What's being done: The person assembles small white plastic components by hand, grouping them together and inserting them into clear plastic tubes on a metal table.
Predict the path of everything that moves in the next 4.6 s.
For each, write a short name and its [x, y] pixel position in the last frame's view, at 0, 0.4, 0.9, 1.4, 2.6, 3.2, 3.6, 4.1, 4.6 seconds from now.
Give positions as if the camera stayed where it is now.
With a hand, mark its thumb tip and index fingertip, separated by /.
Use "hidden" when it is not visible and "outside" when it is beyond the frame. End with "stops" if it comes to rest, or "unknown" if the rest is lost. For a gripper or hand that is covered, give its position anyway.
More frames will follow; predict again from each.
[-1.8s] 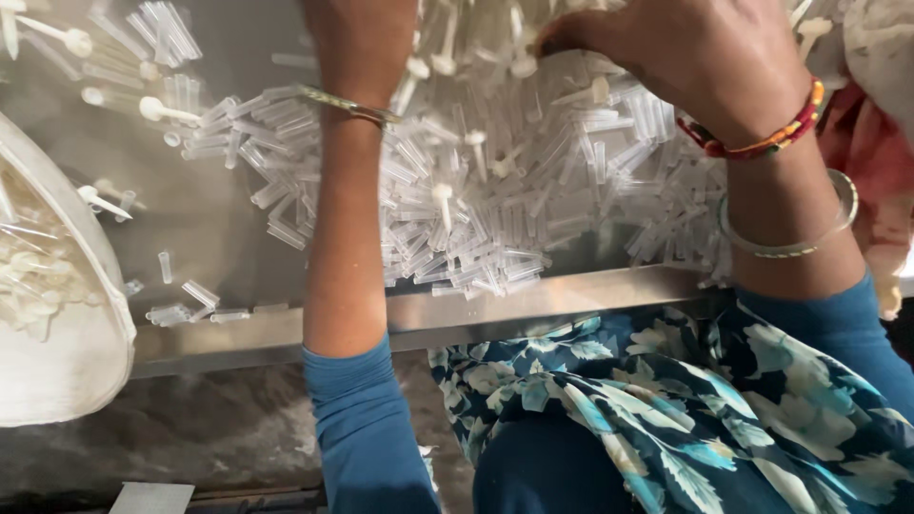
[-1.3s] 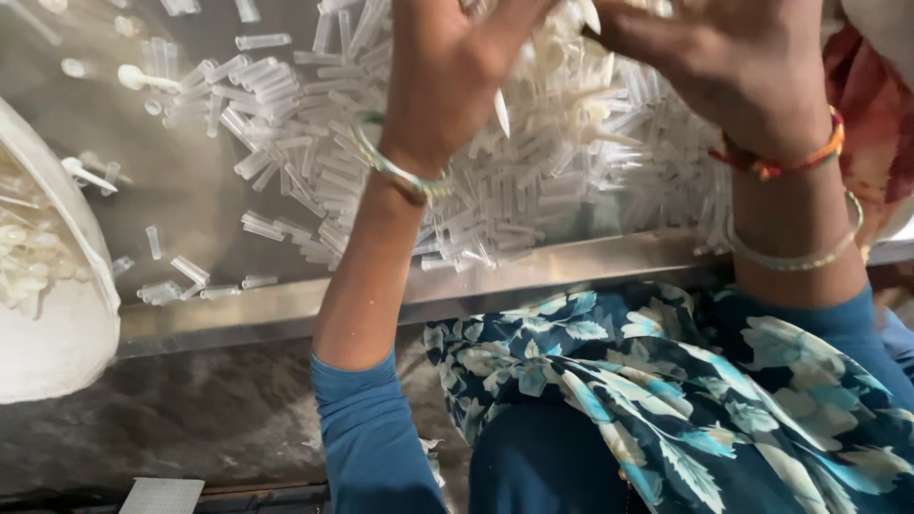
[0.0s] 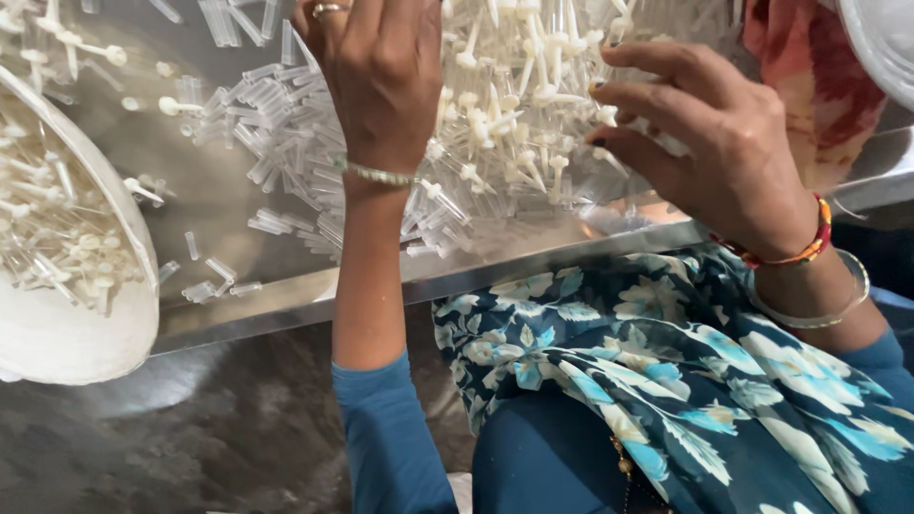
bunch of white plastic nozzles: hidden [597, 115] [455, 94] [429, 103] [431, 108] [566, 100] [495, 112] [562, 62] [589, 74]
right hand: [598, 142]/[599, 96] [635, 126]/[636, 96] [667, 133]/[627, 105] [634, 121]/[602, 107] [635, 151]/[613, 125] [605, 148]/[611, 112] [609, 166]/[600, 118] [627, 137]/[606, 110] [625, 167]/[611, 129]

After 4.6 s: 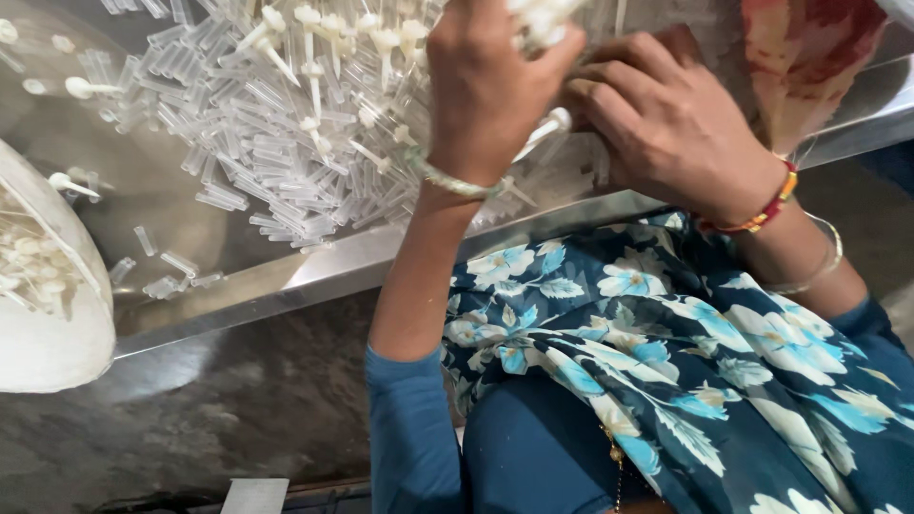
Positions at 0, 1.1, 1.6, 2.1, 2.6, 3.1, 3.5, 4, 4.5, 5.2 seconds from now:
bunch of white plastic nozzles: [543, 20] [501, 148] [481, 85] [440, 121] [444, 137] [437, 135] [439, 136] [474, 191] [524, 257] [491, 265]
left hand: [566, 28]/outside [497, 139]/[500, 87] [539, 121]/[498, 54] [507, 149]/[471, 95] [492, 173]/[474, 104] [488, 168]/[474, 105] [491, 173]/[474, 112] [534, 224]/[484, 142] [578, 280]/[567, 213] [542, 298]/[500, 221]
right hand: [595, 131]/[575, 90] [585, 54]/[580, 42] [582, 89]/[570, 56] [528, 192]/[506, 121] [518, 196]/[510, 164] [517, 172]/[496, 154] [506, 193]/[501, 162] [565, 211]/[556, 127] [525, 303]/[468, 244] [588, 163]/[573, 160]

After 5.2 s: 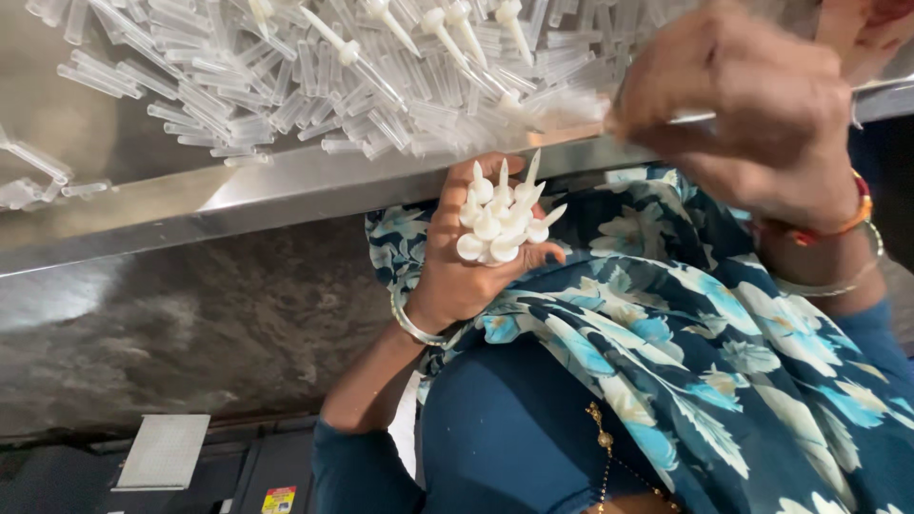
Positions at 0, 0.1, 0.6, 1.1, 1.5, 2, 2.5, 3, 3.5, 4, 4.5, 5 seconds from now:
bunch of white plastic nozzles: [500, 218] [494, 223] [508, 230] [492, 218] [496, 224] [514, 228] [492, 226] [510, 240] [516, 247] [509, 248] [524, 249] [505, 228]
clear plastic tube cap: hidden [579, 195] [550, 217] [547, 201] [550, 209] hidden hidden hidden hidden hidden hidden hidden
clear plastic tube cap: hidden hidden hidden hidden [552, 187] [545, 207] [533, 202] hidden hidden hidden hidden hidden
clear plastic tube cap: hidden hidden hidden hidden hidden hidden hidden [571, 171] [546, 200] hidden hidden hidden
clear plastic tube cap: hidden hidden hidden hidden hidden hidden hidden hidden hidden [536, 191] [529, 204] [510, 183]
left hand: [555, 263]/[517, 167] [547, 256]/[511, 170] [549, 252]/[529, 187] [535, 251]/[508, 177] [535, 254]/[506, 178] [538, 250]/[519, 182] [531, 249]/[508, 188] [520, 279]/[520, 199] [537, 270]/[505, 163] [530, 277]/[500, 172] [548, 261]/[487, 155] [535, 253]/[471, 141]
right hand: [653, 106]/[641, 99] [635, 189]/[626, 182] [571, 232]/[577, 208] [591, 97]/[569, 89] [595, 193]/[585, 169] [578, 207]/[599, 186] [572, 96]/[555, 68] [606, 176]/[596, 147] [573, 178]/[566, 170] [586, 182]/[580, 166] [570, 191]/[555, 171] [586, 67]/[584, 67]

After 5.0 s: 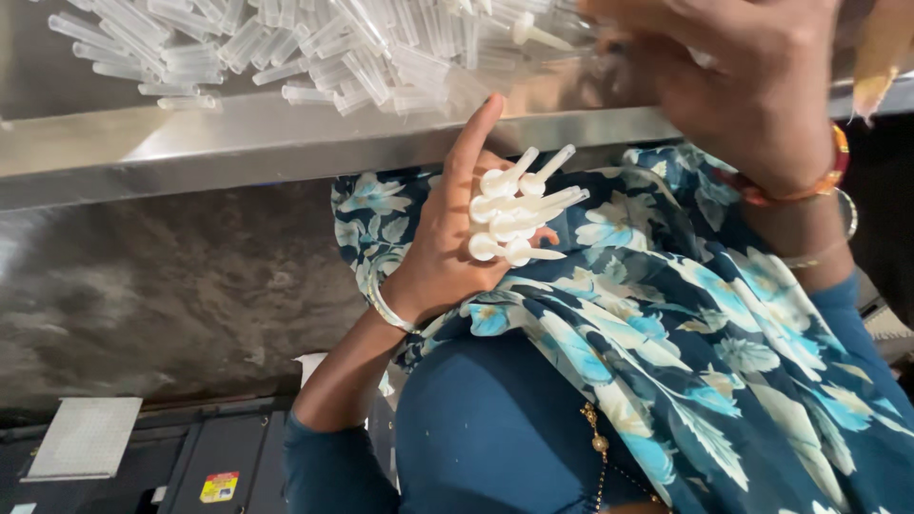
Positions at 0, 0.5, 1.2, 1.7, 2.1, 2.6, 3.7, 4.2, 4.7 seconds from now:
bunch of white plastic nozzles: [514, 210] [521, 216] [528, 223] [517, 218] [500, 203] [505, 209] [498, 204] [521, 212] [512, 202]
left hand: [541, 238]/[488, 107] [538, 241]/[489, 116] [553, 256]/[504, 125] [537, 251]/[506, 118] [538, 237]/[479, 102] [535, 237]/[486, 102] [520, 224]/[450, 103] [521, 238]/[475, 109] [522, 226]/[466, 102]
right hand: [627, 35]/[627, 34] [620, 199]/[602, 173] [632, 174]/[616, 153] [618, 120]/[601, 97] [596, 156]/[566, 138] [635, 188]/[631, 170] [616, 35]/[612, 17] [583, 197]/[598, 179] [609, 30]/[600, 10]

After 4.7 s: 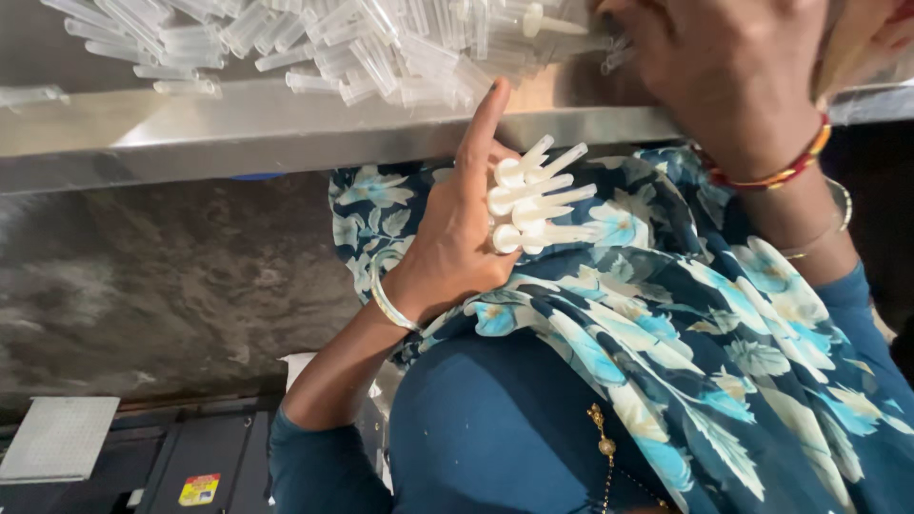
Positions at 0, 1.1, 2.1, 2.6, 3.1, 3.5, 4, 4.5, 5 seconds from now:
bunch of white plastic nozzles: [526, 201] [564, 216] [544, 204] [565, 203] [529, 195] [532, 196] [553, 200] [523, 180] [527, 183]
clear plastic tube cap: hidden hidden hidden hidden outside [588, 173] hidden hidden hidden
left hand: [531, 226]/[489, 96] [528, 212]/[534, 115] [535, 234]/[508, 101] [541, 227]/[521, 104] [544, 223]/[481, 87] [540, 223]/[478, 88] [548, 227]/[505, 97] [552, 216]/[479, 74] [550, 216]/[476, 75]
right hand: [632, 32]/[626, 12] [584, 188]/[597, 153] [631, 202]/[635, 168] [588, 210]/[630, 191] [648, 3]/outside [634, 203]/[632, 172] [613, 207]/[655, 191] [654, 35]/[660, 15] [674, 197]/[700, 168]

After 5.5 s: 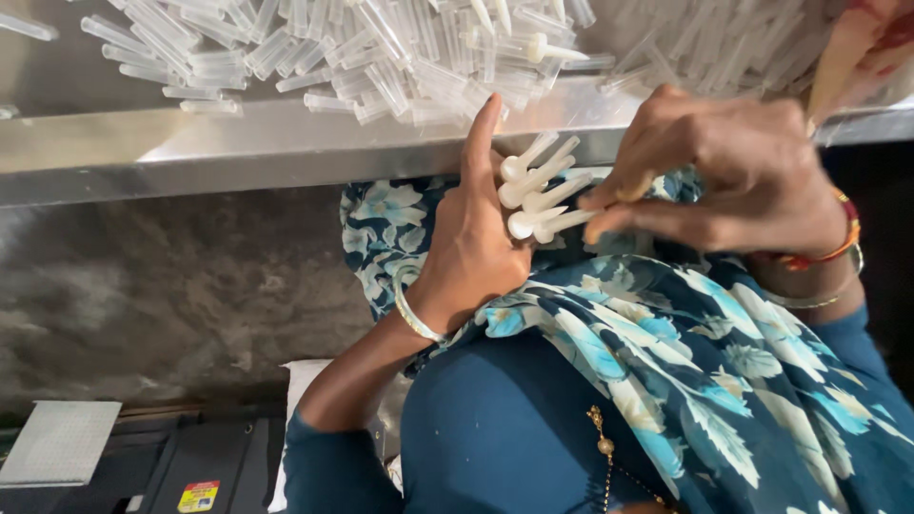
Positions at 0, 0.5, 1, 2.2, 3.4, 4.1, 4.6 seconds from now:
bunch of white plastic nozzles: [537, 193] [527, 183] [527, 182] [489, 152] hidden hidden hidden
left hand: [537, 215]/[483, 96] [543, 210]/[471, 96] [540, 200]/[470, 91] [523, 205]/[448, 85] [423, 30]/outside outside outside
right hand: [631, 215]/[650, 201] [623, 20]/[611, 11] [654, 98]/[645, 78] [574, 179]/[599, 122] unknown

